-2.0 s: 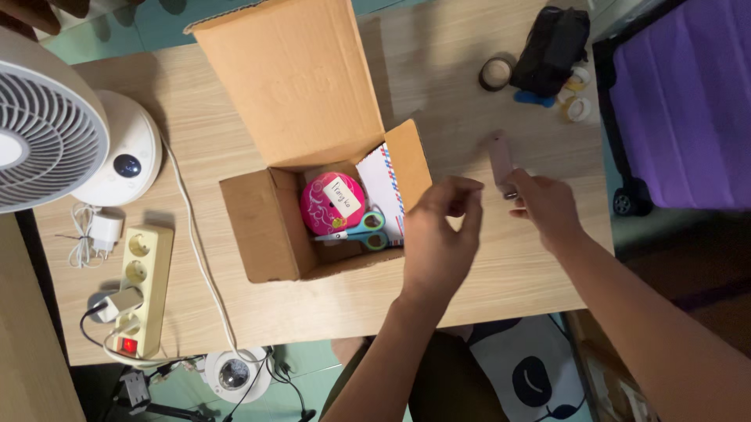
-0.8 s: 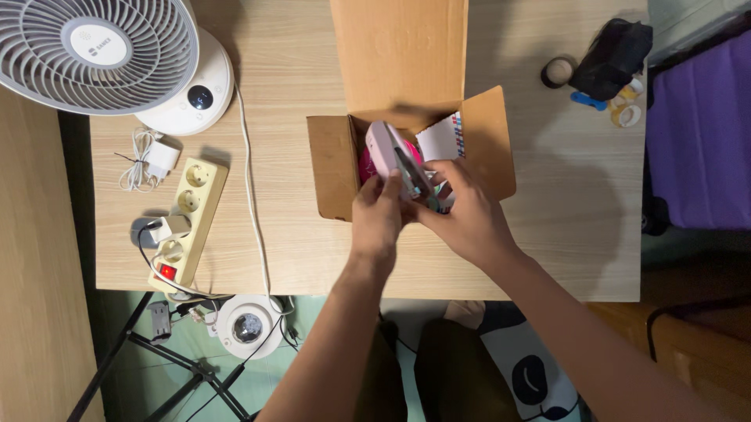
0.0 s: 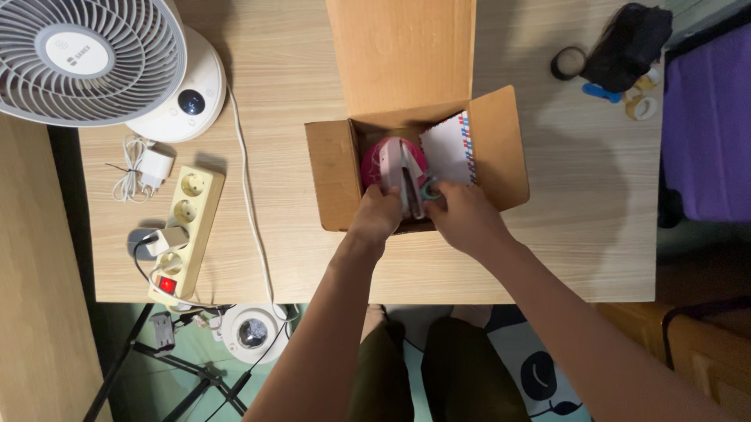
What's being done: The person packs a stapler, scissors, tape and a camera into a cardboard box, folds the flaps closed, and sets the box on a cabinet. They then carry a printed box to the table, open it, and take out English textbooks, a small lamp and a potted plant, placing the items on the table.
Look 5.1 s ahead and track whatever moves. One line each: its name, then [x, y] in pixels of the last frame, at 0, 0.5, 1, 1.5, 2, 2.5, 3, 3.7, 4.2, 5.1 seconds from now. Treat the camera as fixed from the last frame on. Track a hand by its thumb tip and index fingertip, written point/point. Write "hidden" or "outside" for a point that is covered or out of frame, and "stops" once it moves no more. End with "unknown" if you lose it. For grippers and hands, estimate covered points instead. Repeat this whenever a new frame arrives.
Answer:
pink stapler: [400, 176] [389, 175] [383, 184] stops
small yellow tape roll: [648, 80] [648, 80] [648, 80] [648, 80] [648, 80] [648, 80] [648, 80] [641, 105] [626, 125] [471, 160]
small amber tape roll: [634, 100] [634, 100] [634, 100] [634, 100] [634, 100] [631, 125] [574, 160] [551, 174] [553, 183] [414, 220]
small white tape roll: [644, 108] [644, 108] [644, 108] [644, 108] [644, 108] [640, 117] [582, 159] [554, 165] [556, 176] [420, 200]
left hand: [394, 187]/[383, 191] [389, 198]/[374, 186] [385, 202]/[380, 188] [519, 146]/[520, 120] [623, 136]/[627, 121] [619, 153]/[609, 143] [557, 130]/[592, 133] [549, 142]/[563, 138] [561, 148]/[569, 140] [411, 190]/[414, 179]
right hand: [428, 206]/[435, 193] [415, 201]/[416, 197] [412, 199]/[404, 192] [580, 106]/[583, 105] [618, 136]/[650, 97] [626, 127]/[635, 110] [594, 149]/[573, 137] [629, 117]/[649, 96] [611, 143]/[641, 112] [479, 173]/[481, 159]

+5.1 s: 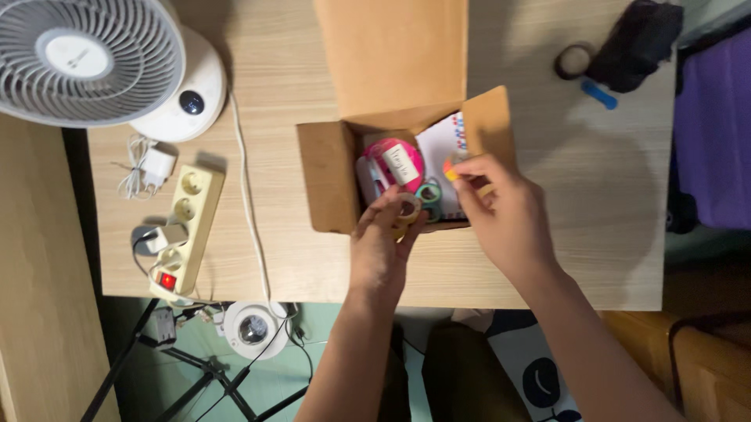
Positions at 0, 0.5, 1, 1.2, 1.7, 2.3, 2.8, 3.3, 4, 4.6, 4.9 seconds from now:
small yellow tape roll: [453, 170] [397, 151] [398, 140] stops
small amber tape roll: [400, 229] [375, 231] [421, 189] [415, 142] stops
small white tape roll: [406, 209] [381, 210] [385, 210] [388, 221] [388, 163] [388, 163] [388, 163] [388, 163] [388, 163] [388, 163] hidden
black plastic-wrapped bundle: [636, 46] [636, 46] [636, 46] [636, 46] [636, 46] [636, 46] [636, 46] [643, 44] [644, 58] [463, 108] [419, 167]
left hand: [394, 199]/[399, 188] [366, 207]/[371, 193] [375, 202]/[379, 190] [374, 194]/[385, 181] [355, 191]/[376, 191] [452, 166]/[433, 143] [489, 202]/[488, 141] [487, 191]/[477, 150] [487, 198]/[481, 153] [504, 213]/[505, 179] [465, 245]/[464, 229]
right hand: [458, 184]/[460, 170] [404, 192]/[396, 171] [421, 184]/[420, 184] [403, 191]/[402, 196] [410, 193]/[406, 177] [492, 113]/[482, 117] [612, 107]/[624, 91] [611, 76]/[668, 25] [647, 66]/[668, 31] [492, 140]/[518, 67] [428, 191]/[448, 132]

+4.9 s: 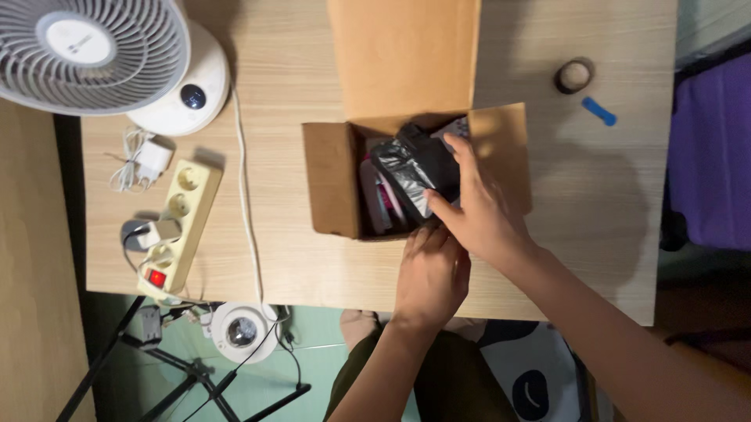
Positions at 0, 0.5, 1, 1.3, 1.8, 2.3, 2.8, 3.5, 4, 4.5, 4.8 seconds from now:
small blue plastic cutter: [600, 111] [600, 111] [600, 111] [593, 101] [585, 115] [582, 94] [540, 102] [385, 151] [363, 183] [363, 188] hidden
black tape roll: [573, 76] [573, 76] [573, 76] [573, 76] [573, 76] [583, 84] [523, 86] [377, 146] [369, 145] [360, 145] hidden
left hand: [463, 252]/[463, 236] [432, 250]/[432, 230] [505, 211]/[495, 164] [511, 218]/[492, 167] [506, 215]/[491, 160] [511, 217]/[493, 164] [518, 218]/[499, 164] [383, 247]/[382, 221] [352, 239]/[334, 213] [361, 221]/[336, 194] [404, 232]/[395, 205]
right hand: [429, 196]/[453, 138] [420, 206]/[441, 161] [540, 126]/[550, 105] [582, 120]/[600, 90] [590, 129]/[603, 122] [587, 106]/[590, 89] [526, 115]/[535, 108] [390, 164]/[393, 147] [377, 199]/[388, 168] [506, 168]/[555, 151] [518, 170]/[526, 160]

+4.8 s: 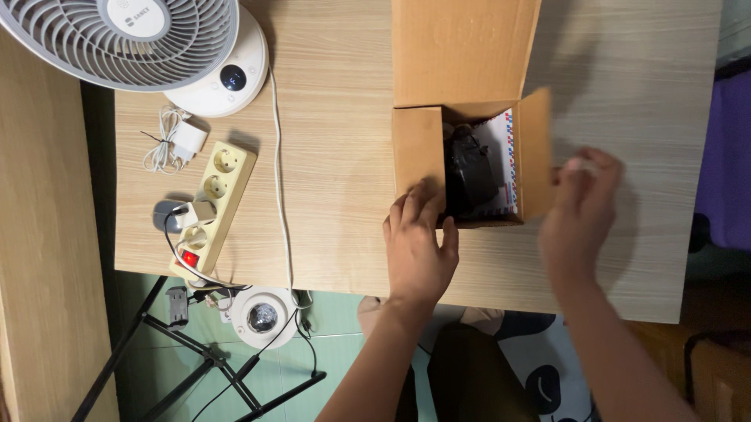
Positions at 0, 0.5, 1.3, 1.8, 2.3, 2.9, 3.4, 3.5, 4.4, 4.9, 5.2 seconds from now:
brown cardboard box: [464, 158] [459, 153] [461, 162] [462, 156] [470, 163] [467, 159] [465, 158] [465, 159] [459, 165] [500, 172] [547, 193]
left hand: [448, 222]/[439, 195] [426, 187]/[416, 164] [395, 140]/[410, 130] [386, 110]/[408, 122] [405, 135]/[401, 145] [414, 205]/[411, 213] [416, 207]/[398, 216] [416, 210]/[396, 214] [397, 152]/[403, 155] [443, 143]/[442, 144] [497, 169]/[471, 150]
right hand: [573, 161]/[580, 151] [492, 180]/[514, 148] [557, 165]/[555, 162] [540, 165]/[527, 157] [562, 164]/[541, 167] [547, 210]/[543, 207] [537, 212]/[533, 212] [534, 213]/[539, 207] [541, 165]/[522, 159] [602, 195]/[581, 175] [739, 276]/[678, 229]

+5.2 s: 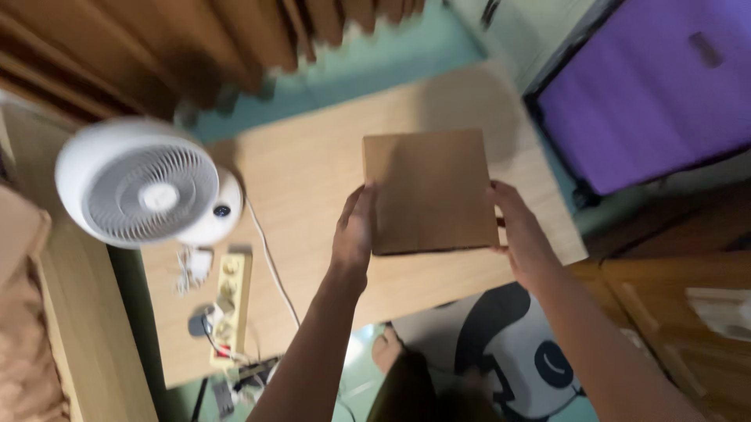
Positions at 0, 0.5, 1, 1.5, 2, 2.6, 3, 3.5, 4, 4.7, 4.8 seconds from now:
brown cardboard box: [429, 192] outside hidden hidden hidden hidden hidden hidden hidden hidden hidden
left hand: [369, 186]/[371, 185] [633, 245]/[544, 188] unknown
right hand: [490, 188]/[484, 182] outside unknown

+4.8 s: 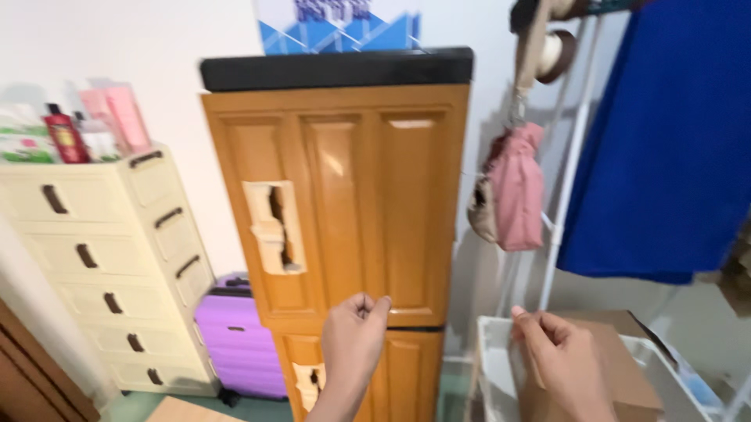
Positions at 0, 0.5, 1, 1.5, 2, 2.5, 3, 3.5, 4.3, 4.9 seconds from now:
white and blue printed box: [338, 26] [338, 26] [338, 26] outside outside outside outside outside [14, 90] [14, 260]
left hand: [386, 299]/[376, 327] [297, 147]/[298, 159] [253, 14]/[248, 27] outside outside outside outside outside outside outside
right hand: [522, 314]/[523, 341] [436, 193]/[437, 204] [409, 8]/[420, 13] outside outside outside outside outside [99, 73]/[112, 61] [94, 240]/[107, 221]

